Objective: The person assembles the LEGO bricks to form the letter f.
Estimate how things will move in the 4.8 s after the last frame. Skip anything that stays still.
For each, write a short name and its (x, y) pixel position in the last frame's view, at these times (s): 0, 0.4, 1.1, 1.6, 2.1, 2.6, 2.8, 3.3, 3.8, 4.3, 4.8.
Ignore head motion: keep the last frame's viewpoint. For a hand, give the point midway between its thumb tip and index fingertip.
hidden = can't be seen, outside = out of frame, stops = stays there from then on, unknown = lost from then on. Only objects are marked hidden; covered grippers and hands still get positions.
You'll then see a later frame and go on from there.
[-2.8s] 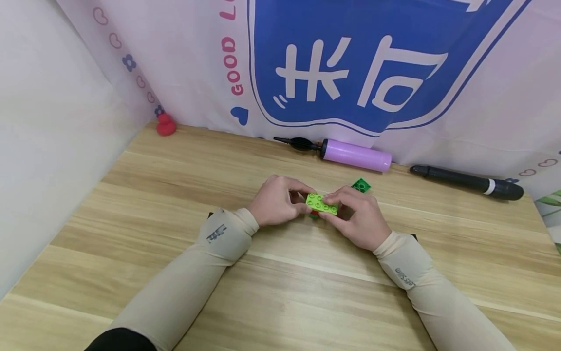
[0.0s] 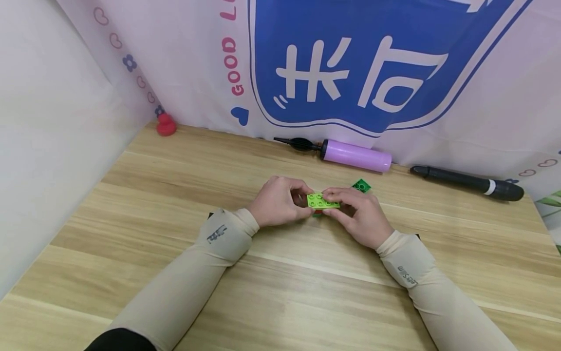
small yellow LEGO brick: hidden hidden hidden hidden (384, 235) (384, 235) (384, 235) (384, 235) (382, 234) (366, 221) (366, 190)
right hand: (316, 205) (316, 205) (316, 205) (324, 199) (343, 185) (359, 180) (364, 181) (362, 216) (369, 236) (358, 225) (350, 189)

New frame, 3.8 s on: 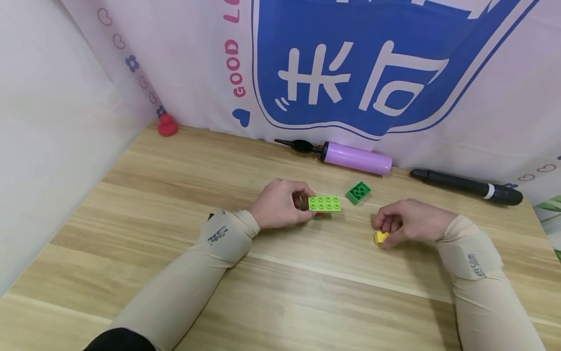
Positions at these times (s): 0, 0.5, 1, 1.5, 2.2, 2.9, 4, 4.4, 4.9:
small yellow LEGO brick: (381, 237) (366, 223) (366, 192) (363, 181) (376, 181) (373, 181) (366, 183) (362, 185) (357, 186)
right hand: (369, 238) (358, 227) (350, 191) (352, 181) (365, 177) (362, 178) (357, 181) (350, 184) (345, 184)

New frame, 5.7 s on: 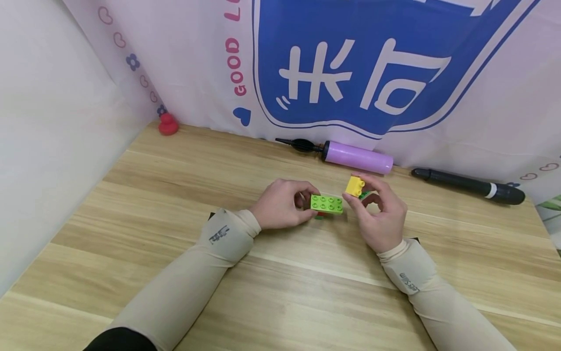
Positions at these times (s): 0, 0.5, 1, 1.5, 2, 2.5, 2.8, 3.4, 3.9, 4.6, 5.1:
small yellow LEGO brick: (355, 186) (352, 189) (349, 191) (347, 192) (345, 193) (344, 194) (343, 194) (343, 195) stops
right hand: (344, 185) (340, 187) (337, 189) (335, 191) (333, 194) (332, 194) (332, 194) (332, 195) stops

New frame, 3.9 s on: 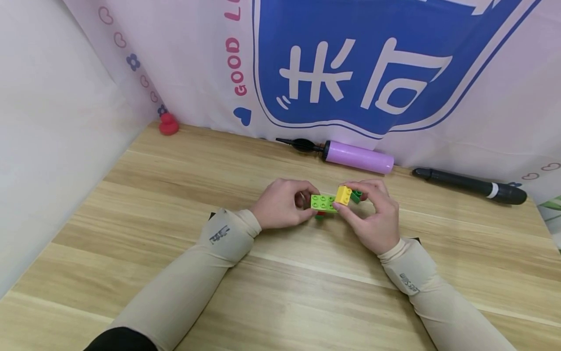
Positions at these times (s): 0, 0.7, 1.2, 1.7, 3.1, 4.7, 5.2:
small yellow LEGO brick: (343, 196) (341, 196) (340, 197) (338, 198) (332, 201) stops
right hand: (331, 194) (330, 196) (328, 196) (326, 198) (321, 202) stops

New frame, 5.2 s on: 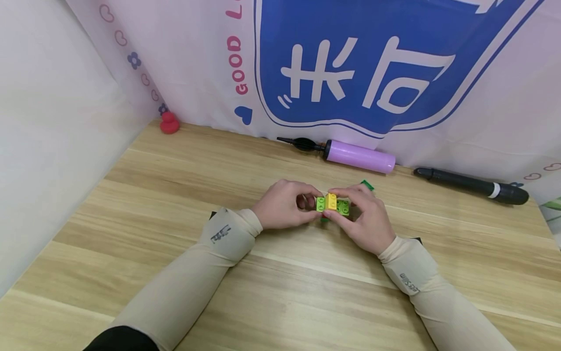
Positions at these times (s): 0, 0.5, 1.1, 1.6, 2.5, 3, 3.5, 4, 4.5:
right hand: (320, 202) (320, 202) (320, 203) (320, 203) (320, 203) (329, 198) (342, 187) (347, 185) (349, 185)

